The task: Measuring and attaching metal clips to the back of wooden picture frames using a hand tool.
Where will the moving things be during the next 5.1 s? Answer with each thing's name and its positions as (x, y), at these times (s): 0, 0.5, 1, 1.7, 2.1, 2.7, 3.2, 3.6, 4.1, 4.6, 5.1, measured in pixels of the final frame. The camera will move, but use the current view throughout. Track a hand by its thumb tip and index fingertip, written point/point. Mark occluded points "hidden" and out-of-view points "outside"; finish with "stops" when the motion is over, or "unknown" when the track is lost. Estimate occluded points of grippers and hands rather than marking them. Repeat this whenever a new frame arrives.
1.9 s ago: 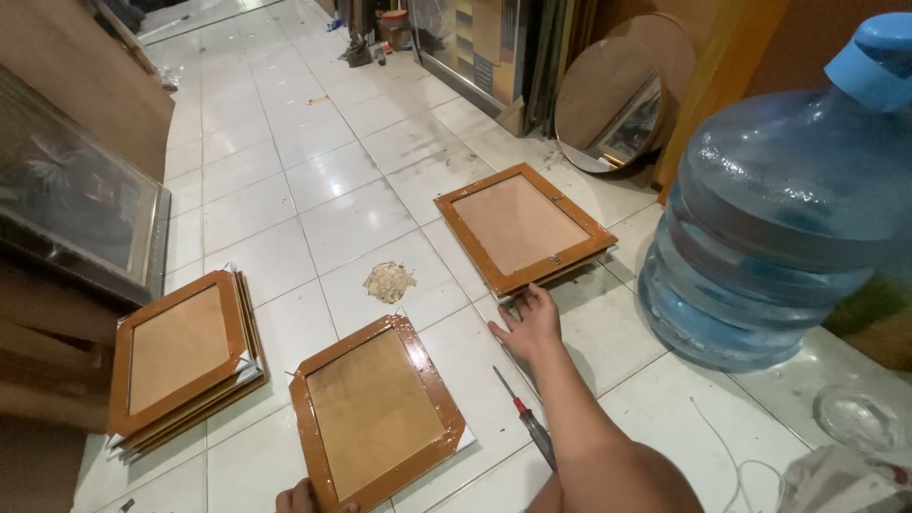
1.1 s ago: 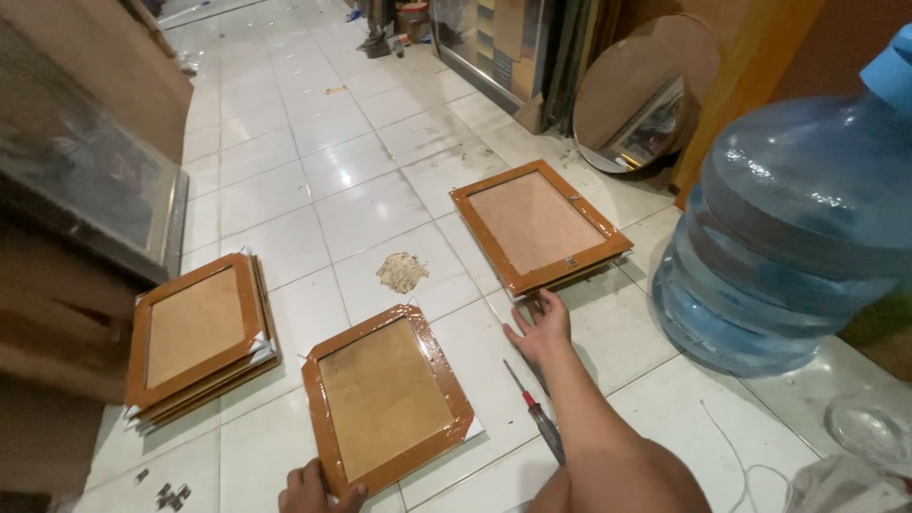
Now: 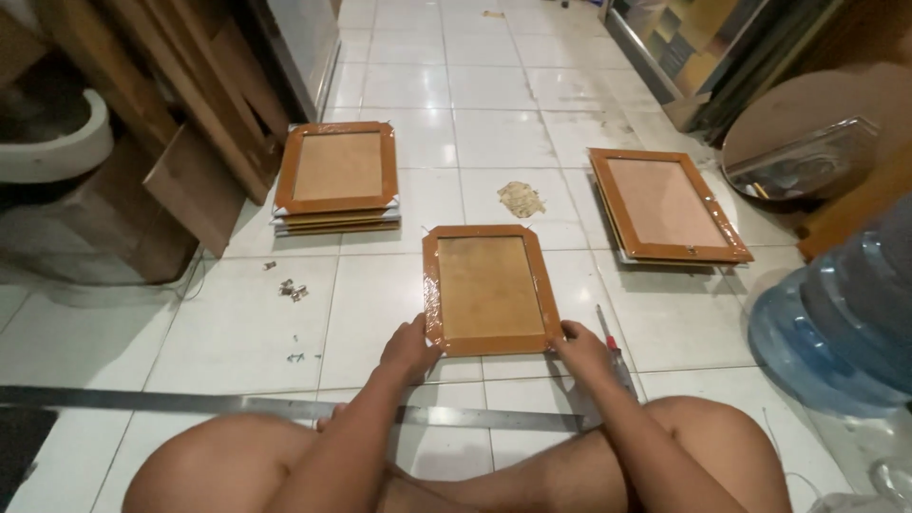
long steel ruler: (285, 409) (294, 405) (272, 383) (293, 358) (288, 344) (279, 345) (282, 353) (288, 353) (279, 354) stops
screwdriver with red collar: (616, 353) (616, 353) (616, 353) (616, 353) (616, 353) (616, 353) (616, 353) (649, 351) (623, 292) (591, 312) (570, 321)
left hand: (443, 349)/(428, 328) (482, 431)/(499, 403) (468, 372)/(465, 353) (412, 336)/(397, 353) (424, 336)/(405, 344) (426, 334)/(418, 329) (435, 339)/(426, 334) stops
right hand: (551, 337)/(562, 323) (607, 359)/(598, 354) (586, 306)/(581, 308) (574, 313)/(585, 313) (561, 327)/(567, 324) (556, 324)/(560, 316) (566, 325)/(566, 318) (648, 350)/(657, 336) (624, 286)/(617, 278) (583, 296)/(581, 293) (558, 315)/(558, 308)

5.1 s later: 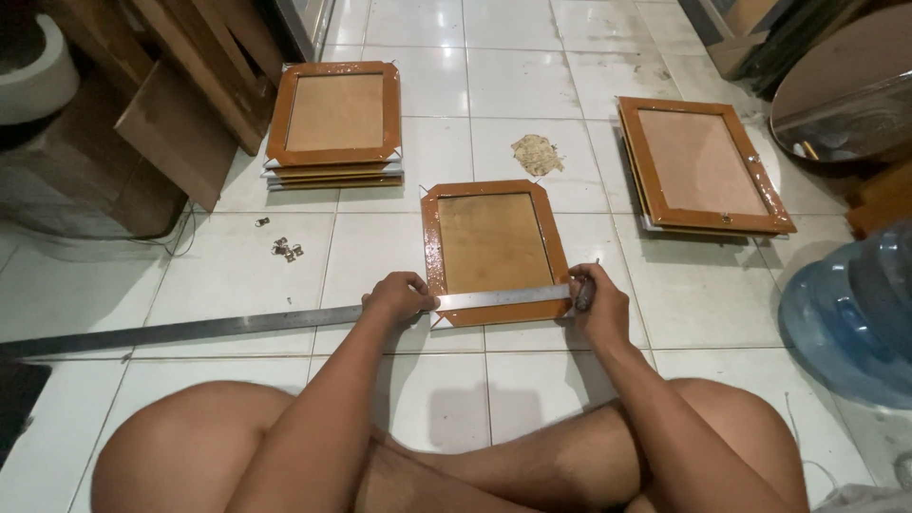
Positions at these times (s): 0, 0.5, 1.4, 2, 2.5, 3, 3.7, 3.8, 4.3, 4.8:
screwdriver with red collar: (584, 294) (588, 290) (621, 271) (560, 292) (553, 296) (545, 302) (544, 299) (544, 299) (543, 297) (575, 284)
right hand: (571, 284)/(572, 276) (574, 283)/(573, 273) (590, 251)/(585, 249) (530, 292)/(532, 296) (526, 300)/(528, 302) (519, 301)/(522, 303) (520, 299)/(520, 302) (520, 299)/(519, 302) (518, 299)/(520, 304) (540, 282)/(540, 298)

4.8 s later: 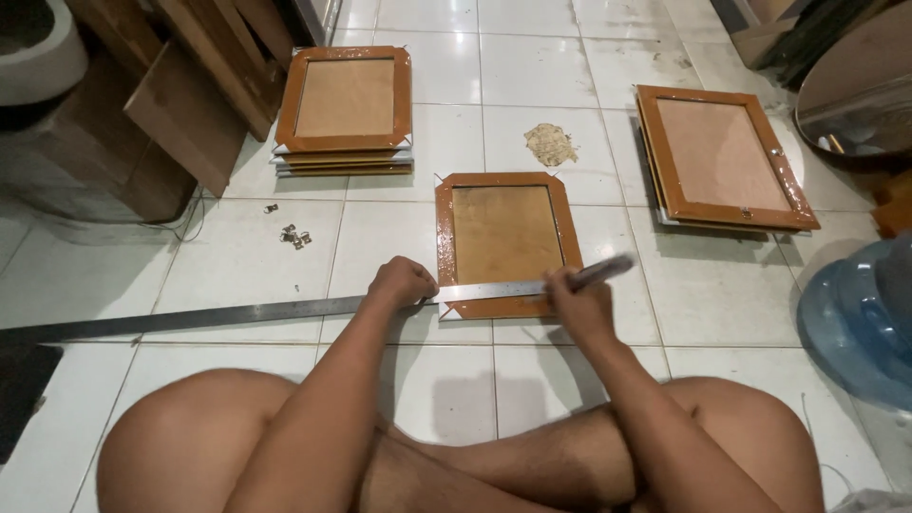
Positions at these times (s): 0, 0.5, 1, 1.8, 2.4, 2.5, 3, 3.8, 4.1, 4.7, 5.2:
long steel ruler: (282, 309) (302, 334) stops
screwdriver with red collar: (587, 276) (597, 280) (596, 281) (505, 276) (308, 236) (307, 234) (321, 248) (324, 245) (306, 261) (304, 278) (487, 276)
left hand: (432, 293)/(435, 288) (444, 336)/(432, 319) (443, 341)/(434, 325) (232, 207)/(238, 213) (280, 258)/(274, 258) (275, 259)/(273, 261) (261, 264)/(268, 265) (282, 276)/(284, 273) (272, 278)/(276, 271) (235, 255)/(240, 255) (349, 242)/(355, 246)
right hand: (551, 274)/(550, 290) (579, 288)/(582, 304) (580, 290)/(583, 308) (488, 289)/(496, 284) (296, 240)/(293, 233) (296, 239)/(296, 231) (307, 259)/(313, 240) (311, 262)/(323, 252) (285, 266)/(290, 275) (288, 288)/(303, 283) (459, 284)/(478, 287)

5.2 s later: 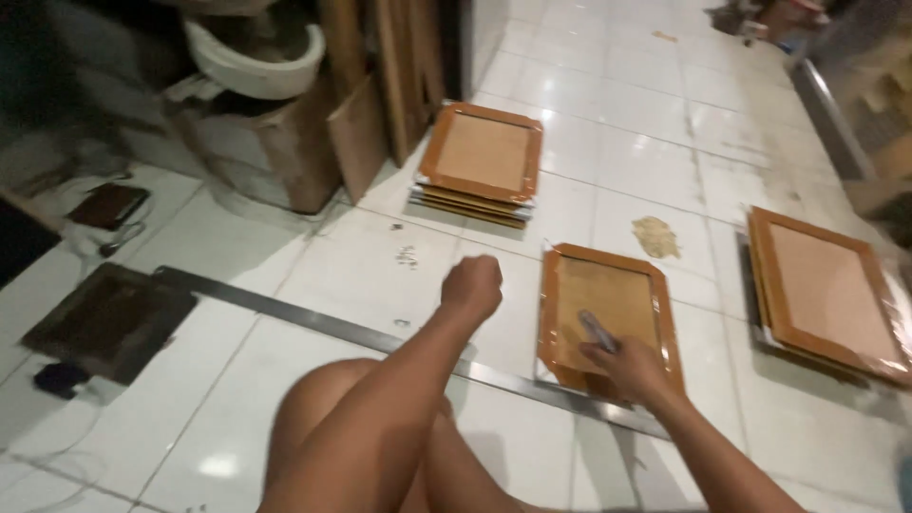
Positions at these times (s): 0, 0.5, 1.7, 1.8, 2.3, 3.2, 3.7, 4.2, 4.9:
screwdriver with red collar: (607, 346) (694, 390) (660, 380) (657, 378) (647, 370) (656, 379) (658, 379) (654, 376) (682, 342)
small metal hanger clip: hidden hidden (620, 368) (618, 366) (613, 363) (616, 360) (615, 363) (618, 365) (596, 370)
left hand: (489, 279)/(491, 284) (557, 350)/(554, 346) (614, 371)/(611, 364) (613, 370)/(611, 364) (608, 368)/(605, 363) (610, 361)/(606, 355) (608, 364)/(605, 359) (612, 369)/(609, 362) (591, 373)/(594, 369)
right hand: (580, 346)/(591, 354) (665, 380)/(674, 399) (633, 372)/(624, 370) (630, 372)/(625, 372) (621, 366)/(624, 376) (630, 365)/(623, 364) (628, 366)/(626, 372) (627, 369)/(621, 369) (671, 341)/(690, 325)

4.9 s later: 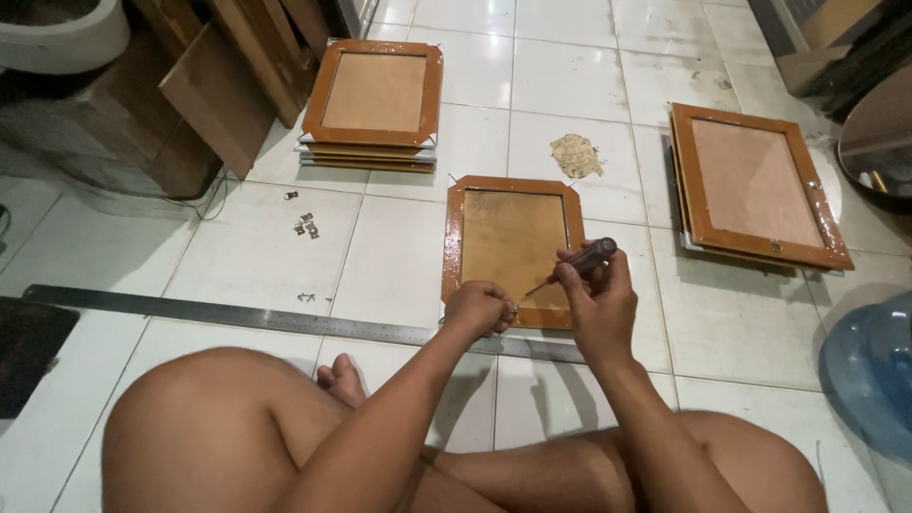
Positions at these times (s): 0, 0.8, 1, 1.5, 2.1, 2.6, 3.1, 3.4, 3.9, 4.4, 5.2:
screwdriver with red collar: (573, 266) (553, 274) (551, 277) (548, 279) (562, 272) (559, 276) (555, 278) (553, 280) (551, 277) (540, 282) (535, 288)
left hand: (508, 311)/(512, 306) (514, 303)/(514, 298) (513, 305)/(514, 301) (513, 310)/(516, 301) (512, 309)/(515, 302) (511, 307)/(516, 304) (514, 309)/(515, 302) (516, 310)/(516, 302) (511, 313)/(508, 308) (502, 352)/(509, 315) (506, 365)/(515, 321)
right hand: (560, 268)/(580, 247) (548, 276)/(562, 246) (545, 282)/(559, 243) (541, 285)/(551, 248) (556, 278)/(569, 248) (554, 278)/(567, 249) (550, 280)/(561, 251) (548, 283)/(558, 253) (536, 283)/(553, 262) (555, 279)/(541, 256) (542, 284)/(535, 279)

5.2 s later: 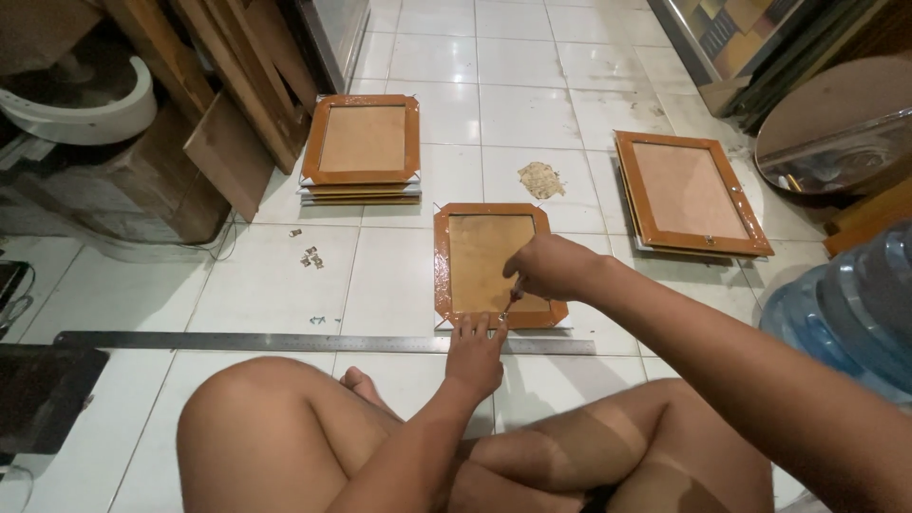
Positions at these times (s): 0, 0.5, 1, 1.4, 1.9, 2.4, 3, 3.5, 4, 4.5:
right hand: (521, 286)/(515, 283) (526, 295)/(518, 282) (519, 277)/(544, 284) (528, 285)/(511, 294) (517, 286)/(515, 273) (527, 290)/(526, 283) (546, 278)/(523, 294) (513, 280)/(527, 279) (514, 284)/(529, 291) (529, 289)/(507, 288)

